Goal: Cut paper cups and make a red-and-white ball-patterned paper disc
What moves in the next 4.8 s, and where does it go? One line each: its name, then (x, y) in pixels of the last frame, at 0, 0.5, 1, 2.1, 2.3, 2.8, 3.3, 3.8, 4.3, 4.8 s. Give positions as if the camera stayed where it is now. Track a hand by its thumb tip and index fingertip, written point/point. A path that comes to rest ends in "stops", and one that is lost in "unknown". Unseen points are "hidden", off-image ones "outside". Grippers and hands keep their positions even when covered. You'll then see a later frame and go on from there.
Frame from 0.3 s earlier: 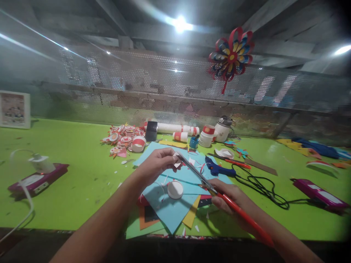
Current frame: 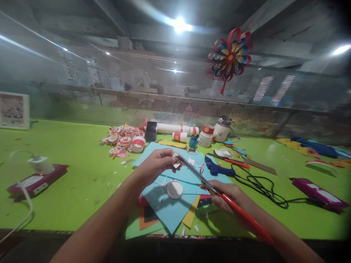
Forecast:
red-handled scissors: (215, 192) (215, 188) (213, 188) (214, 178) (205, 164) (191, 164) (197, 159) (195, 157) (198, 156) (199, 157)
small white paper piece: (176, 160) (176, 159) (175, 158) (175, 159) (181, 171) (181, 165) (181, 159) stops
small dark round template: (177, 161) (177, 160) (176, 159) (176, 158) (182, 167) (183, 163) (183, 160) stops
left hand: (179, 160)/(177, 163) (179, 158)/(177, 162) (177, 157)/(177, 160) (178, 158)/(176, 162) (184, 165)/(181, 170) (184, 173)/(180, 177) (188, 160)/(185, 166) (185, 160)/(181, 168) (182, 163)/(181, 166) (179, 159)/(183, 165)
right hand: (210, 197)/(202, 193) (211, 192)/(204, 194) (207, 193)/(201, 193) (205, 181)/(206, 183) (196, 168)/(193, 162) (183, 169)/(180, 160) (189, 159)/(189, 150) (185, 158)/(186, 150) (187, 157)/(188, 149) (188, 159)/(190, 149)

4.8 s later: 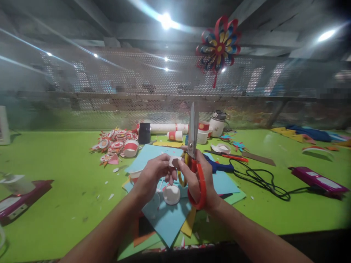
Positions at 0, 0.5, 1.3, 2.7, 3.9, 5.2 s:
red-handled scissors: (192, 159) (191, 160) (187, 192) (186, 192) (192, 167) (196, 159)
small white paper piece: (174, 161) (175, 162) (154, 151) (156, 152) (165, 162) (177, 158)
small dark round template: (175, 163) (175, 163) (157, 154) (158, 154) (167, 165) (176, 161)
left hand: (171, 163)/(176, 169) (179, 164)/(174, 172) (157, 154)/(157, 158) (158, 155)/(159, 160) (167, 166)/(165, 171) (180, 164)/(176, 168)
right hand: (181, 161)/(182, 150) (179, 161)/(180, 151) (183, 198)/(176, 195) (180, 196)/(174, 192) (182, 171)/(179, 164) (182, 160)/(185, 151)

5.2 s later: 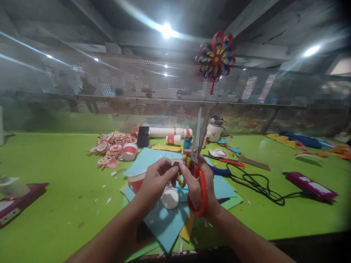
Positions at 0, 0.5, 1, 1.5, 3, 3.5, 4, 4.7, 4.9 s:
red-handled scissors: (196, 163) (194, 164) (190, 190) (189, 191) (193, 193) (197, 183) (185, 167) (194, 167) (193, 168)
small white paper piece: (177, 162) (174, 162) (158, 151) (159, 153) (160, 154) (162, 156) (173, 175) (177, 166) (177, 166)
small dark round template: (176, 165) (173, 164) (158, 154) (160, 155) (162, 157) (164, 159) hidden hidden hidden
left hand: (180, 167)/(176, 172) (176, 167)/(171, 171) (160, 155)/(155, 159) (163, 156)/(159, 161) (165, 159)/(161, 162) (166, 161)/(161, 164) (176, 184)/(177, 182) (179, 168)/(177, 174) (179, 168)/(176, 175)
right hand: (182, 164)/(185, 155) (180, 164)/(183, 155) (184, 195)/(180, 196) (182, 194)/(179, 197) (184, 196)/(184, 200) (187, 184)/(185, 185) (174, 175)/(173, 165) (181, 167)/(184, 156) (181, 167)/(183, 156)

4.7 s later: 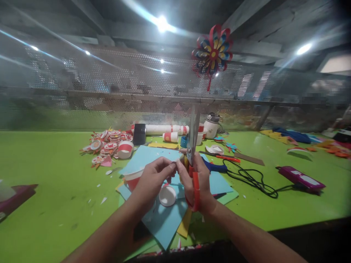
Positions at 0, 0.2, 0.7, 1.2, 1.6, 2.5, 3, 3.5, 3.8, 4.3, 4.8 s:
red-handled scissors: (191, 164) (190, 165) (196, 181) (193, 196) (188, 194) (186, 194) (187, 195) (193, 188) (196, 169) (192, 166) (191, 168)
small white paper piece: (174, 163) (174, 163) (164, 156) (166, 156) (164, 155) (164, 155) (164, 155) (165, 158) (177, 174) (176, 171) (173, 167)
left hand: (176, 165)/(174, 172) (176, 165)/(173, 173) (165, 158)/(162, 164) (168, 158)/(166, 164) (166, 157)/(164, 163) (165, 157)/(164, 163) (165, 157)/(163, 164) (167, 159)/(164, 166) (178, 177)/(176, 181) (180, 177)/(178, 181) (177, 169)/(173, 180)
right hand: (178, 164)/(181, 153) (178, 164)/(180, 153) (190, 185)/(184, 181) (186, 200)/(183, 200) (180, 196)/(177, 197) (178, 194)/(175, 196) (177, 195)/(177, 198) (186, 187)/(184, 196) (184, 177)/(181, 167) (180, 171)/(177, 158) (180, 170)/(179, 159)

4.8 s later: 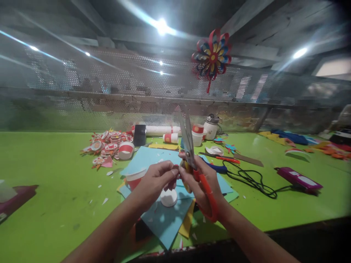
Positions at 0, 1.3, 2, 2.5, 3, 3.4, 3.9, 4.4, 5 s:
red-handled scissors: (194, 168) (203, 207) (202, 206) (202, 206) stops
right hand: (183, 170)/(181, 159) (203, 216)/(186, 203) (201, 214)/(184, 205) (200, 212)/(184, 205) (199, 212)/(184, 207) (200, 211)/(182, 204) stops

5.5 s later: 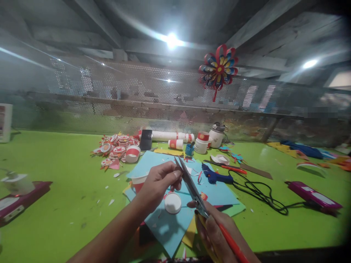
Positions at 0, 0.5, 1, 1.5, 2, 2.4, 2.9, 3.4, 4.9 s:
red-handled scissors: (204, 211) (204, 210) (201, 199) (204, 198) (202, 198) (208, 202) stops
small white paper piece: (179, 169) (178, 169) (177, 168) (176, 165) (181, 168) (183, 172) (177, 169) (176, 169) (182, 178)
small dark round template: hidden hidden (177, 168) (176, 166) (181, 168) (183, 172) (180, 174) (186, 178) hidden
right hand: (204, 213)/(187, 209) (204, 215)/(189, 212) (194, 204)/(195, 200) (200, 208)/(199, 199) (207, 206)/(204, 194) (191, 177)/(189, 175) (183, 171)/(186, 177) (187, 175)/(187, 179) (184, 178)/(178, 172)

